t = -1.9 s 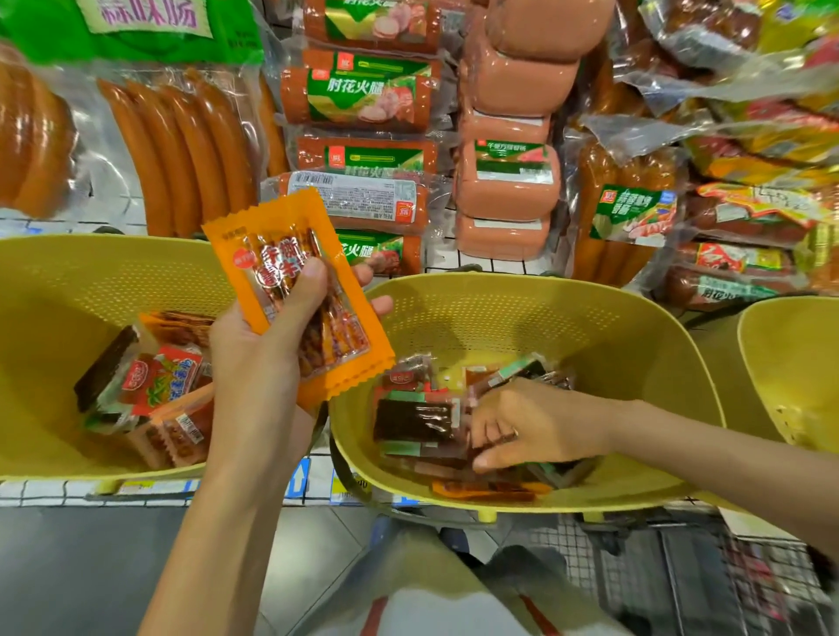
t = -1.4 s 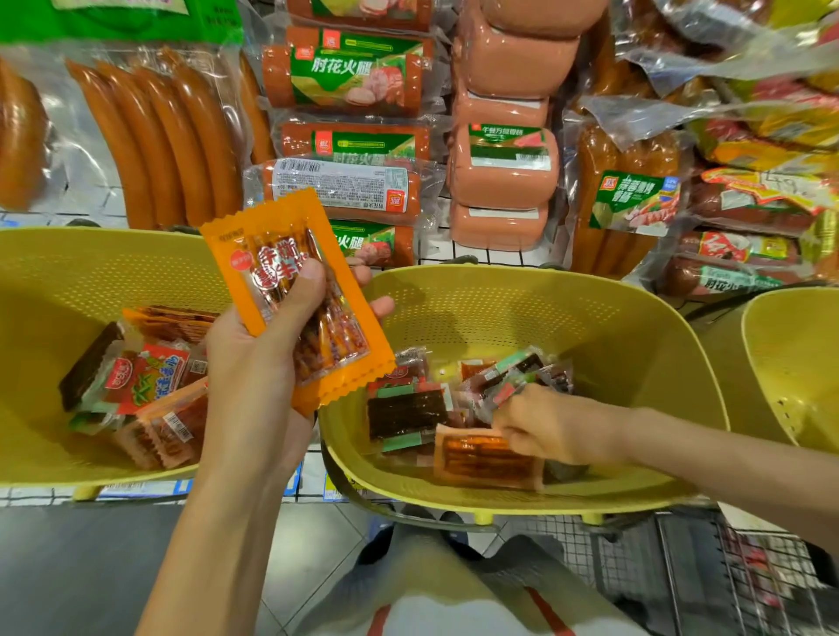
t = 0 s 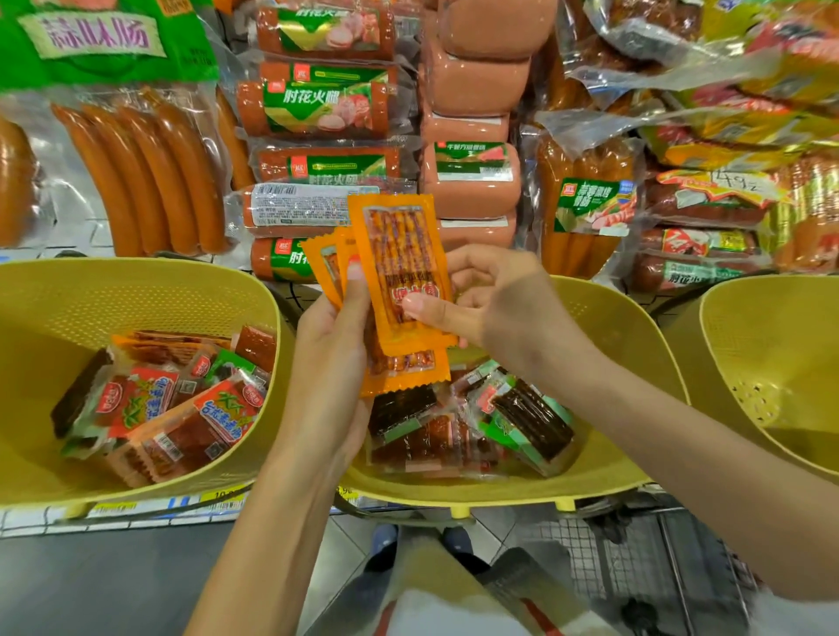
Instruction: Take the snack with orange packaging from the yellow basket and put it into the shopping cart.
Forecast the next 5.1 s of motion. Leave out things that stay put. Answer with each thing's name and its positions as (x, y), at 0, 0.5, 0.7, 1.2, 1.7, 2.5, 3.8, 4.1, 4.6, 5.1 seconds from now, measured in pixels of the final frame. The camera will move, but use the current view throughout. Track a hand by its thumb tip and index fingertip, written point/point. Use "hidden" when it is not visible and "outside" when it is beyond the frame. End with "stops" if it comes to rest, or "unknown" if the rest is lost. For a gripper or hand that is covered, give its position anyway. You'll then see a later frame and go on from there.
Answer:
stack of orange snack packets: (374, 321) (279, 312) (340, 328) (697, 470) outside outside outside (837, 512) outside outside
orange snack packet: (401, 273) (295, 284) (362, 311) (838, 527) outside outside outside stops
left hand: (360, 260)/(408, 258) (315, 273)/(319, 259) (383, 298)/(389, 277) outside outside outside outside outside outside outside
right hand: (402, 303)/(417, 282) (509, 260)/(492, 238) (529, 289)/(510, 273) outside outside outside outside outside outside outside

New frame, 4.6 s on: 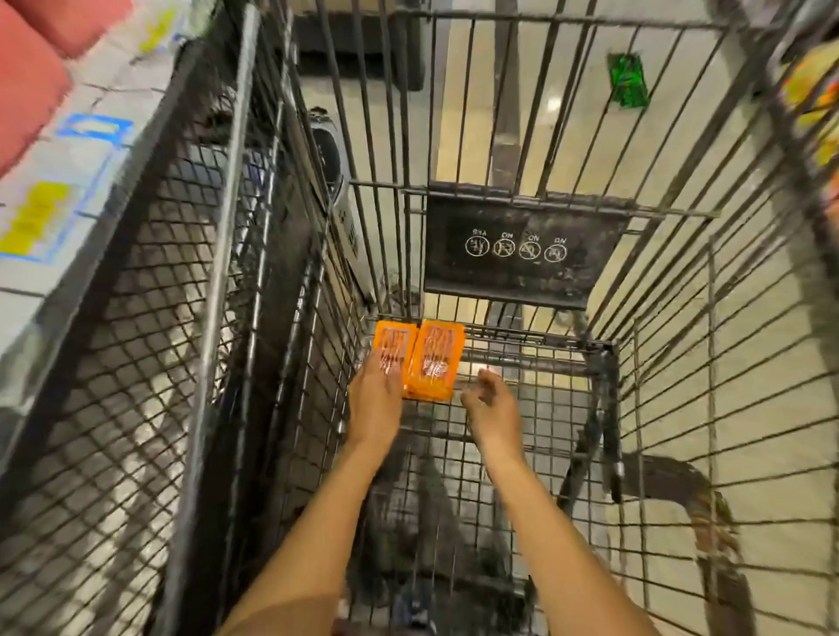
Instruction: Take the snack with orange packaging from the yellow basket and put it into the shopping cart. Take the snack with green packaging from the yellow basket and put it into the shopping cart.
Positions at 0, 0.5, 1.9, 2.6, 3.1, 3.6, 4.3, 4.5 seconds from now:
left hand: (392, 365)/(394, 350) outside unknown
right hand: (463, 389)/(480, 368) outside unknown

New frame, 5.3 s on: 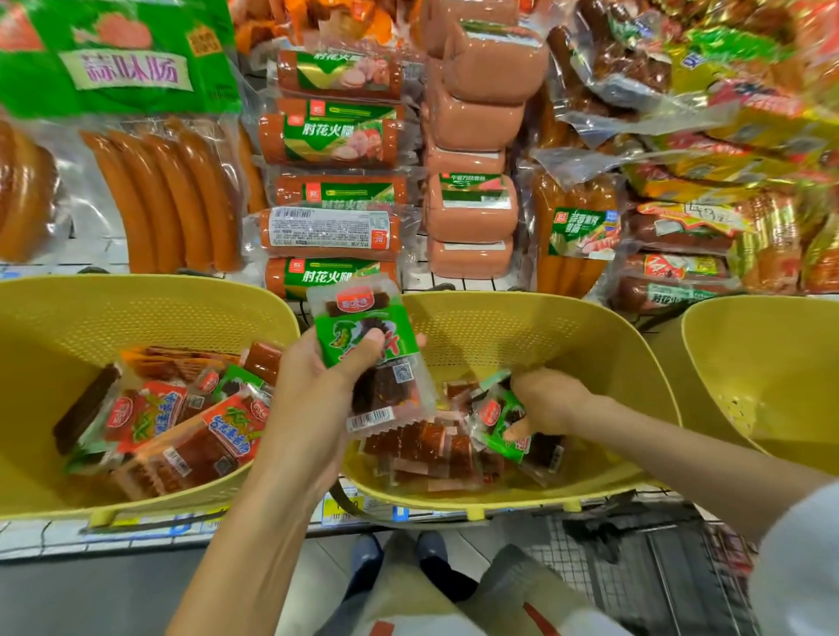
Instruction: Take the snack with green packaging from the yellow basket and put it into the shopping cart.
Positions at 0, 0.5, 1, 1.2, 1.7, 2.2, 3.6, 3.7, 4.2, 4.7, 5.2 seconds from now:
stack of green snack packets: (370, 354) (396, 356) (418, 350) (380, 348) (361, 346) (397, 353) (405, 338) (373, 331) (333, 325) (402, 321) (469, 363)
green snack packet: hidden hidden hidden hidden hidden hidden (515, 407) (515, 407) (501, 362) (487, 315) (488, 366)
left hand: (380, 334)/(387, 312) (403, 332)/(413, 314) (438, 324)/(447, 315) (395, 331)/(401, 313) (375, 326)/(382, 308) (413, 323)/(417, 312) (422, 309)/(422, 308) (393, 312)/(384, 300) (354, 303)/(348, 291) (424, 299)/(423, 286) (461, 331)/(488, 324)
right hand: (504, 436)/(528, 411) (513, 339)/(510, 338) (420, 322)/(422, 302) (461, 363)/(471, 374) (477, 380)/(485, 377) (438, 336)/(442, 356) (423, 331)/(444, 347) (448, 359)/(459, 367) (499, 393)/(496, 388) (472, 307)/(454, 299) (461, 367)/(449, 322)

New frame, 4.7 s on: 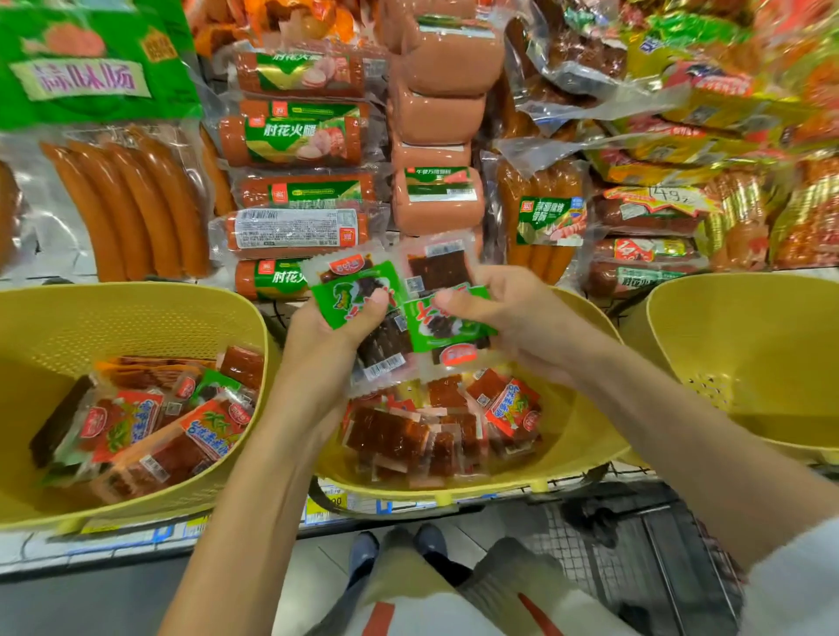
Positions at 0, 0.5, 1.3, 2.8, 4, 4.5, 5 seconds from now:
stack of green snack packets: (363, 315) (431, 353) (422, 353) outside outside outside outside
green snack packet: (448, 304) (449, 355) (488, 357) outside outside outside outside
left hand: (386, 292)/(386, 279) (423, 322)/(453, 314) (430, 326)/(440, 316) outside (808, 634)/(791, 625) outside/(791, 617) outside/(819, 634)
right hand: (434, 298)/(419, 292) (424, 357)/(414, 314) (468, 372)/(446, 334) outside outside outside outside

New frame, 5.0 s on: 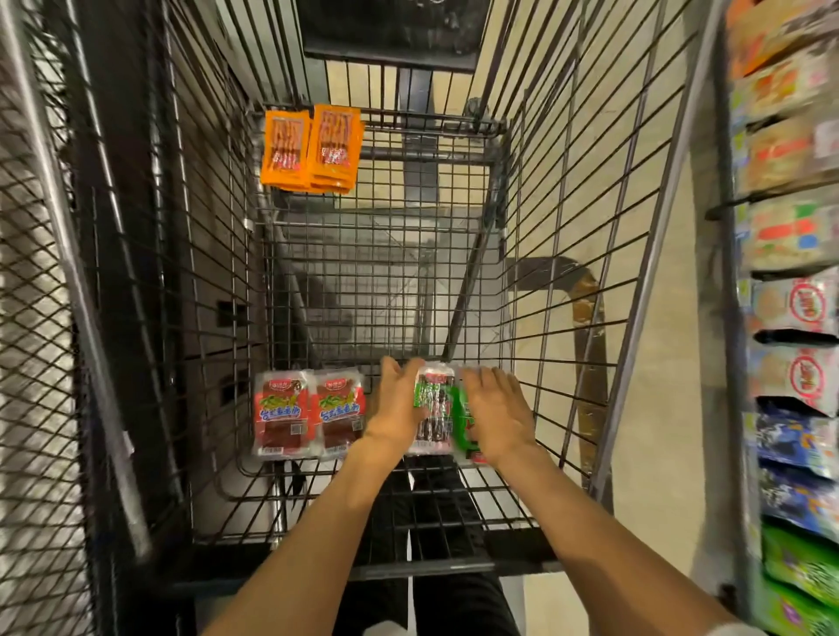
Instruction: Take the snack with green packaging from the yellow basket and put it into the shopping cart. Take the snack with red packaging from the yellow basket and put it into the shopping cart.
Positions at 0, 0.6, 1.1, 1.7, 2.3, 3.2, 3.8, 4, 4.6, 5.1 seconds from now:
stack of green snack packets: (431, 408) (428, 415) (421, 441) (421, 441) (421, 441) hidden hidden hidden hidden hidden
green snack packet: (477, 414) (474, 416) (472, 404) (471, 389) (471, 389) hidden hidden hidden hidden hidden
left hand: (423, 404)/(419, 363) (418, 399)/(412, 352) outside/(260, 609) outside unknown
right hand: (467, 432)/(464, 362) (473, 425)/(470, 362) (432, 586)/(395, 530) outside unknown

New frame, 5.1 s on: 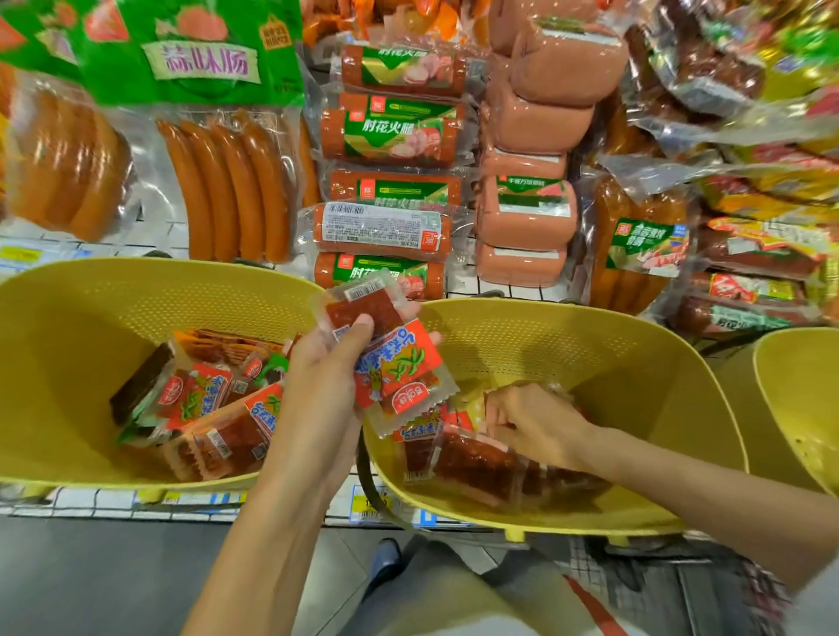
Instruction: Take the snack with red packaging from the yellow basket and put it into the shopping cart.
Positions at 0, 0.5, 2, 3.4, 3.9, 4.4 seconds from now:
stack of red snack packets: (387, 353) (362, 374) (352, 346) (373, 355) (351, 363) (365, 365)
left hand: (373, 313)/(396, 294) (358, 328)/(379, 304) (361, 335)/(370, 303) (364, 327)/(369, 303) (349, 319)/(347, 300) (363, 318)/(359, 298)
right hand: (489, 426)/(496, 433) (477, 434)/(484, 413) (448, 390)/(458, 382) (511, 323)/(504, 346) (440, 388)/(474, 411) (484, 367)/(476, 376)

